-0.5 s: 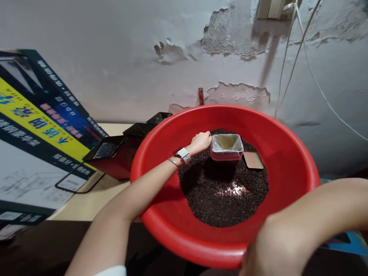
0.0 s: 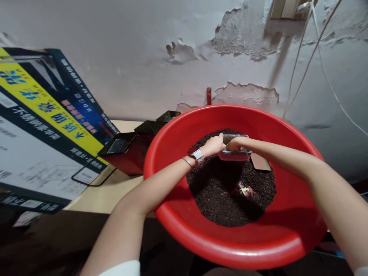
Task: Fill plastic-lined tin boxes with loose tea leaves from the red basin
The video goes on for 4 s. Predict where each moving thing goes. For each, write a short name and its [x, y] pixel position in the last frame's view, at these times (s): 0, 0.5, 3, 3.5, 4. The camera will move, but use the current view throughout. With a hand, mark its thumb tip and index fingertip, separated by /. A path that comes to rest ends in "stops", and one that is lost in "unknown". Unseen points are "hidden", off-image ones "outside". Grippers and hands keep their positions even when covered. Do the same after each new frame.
left hand: [223, 146]/[222, 139] [221, 135]/[219, 138] unknown

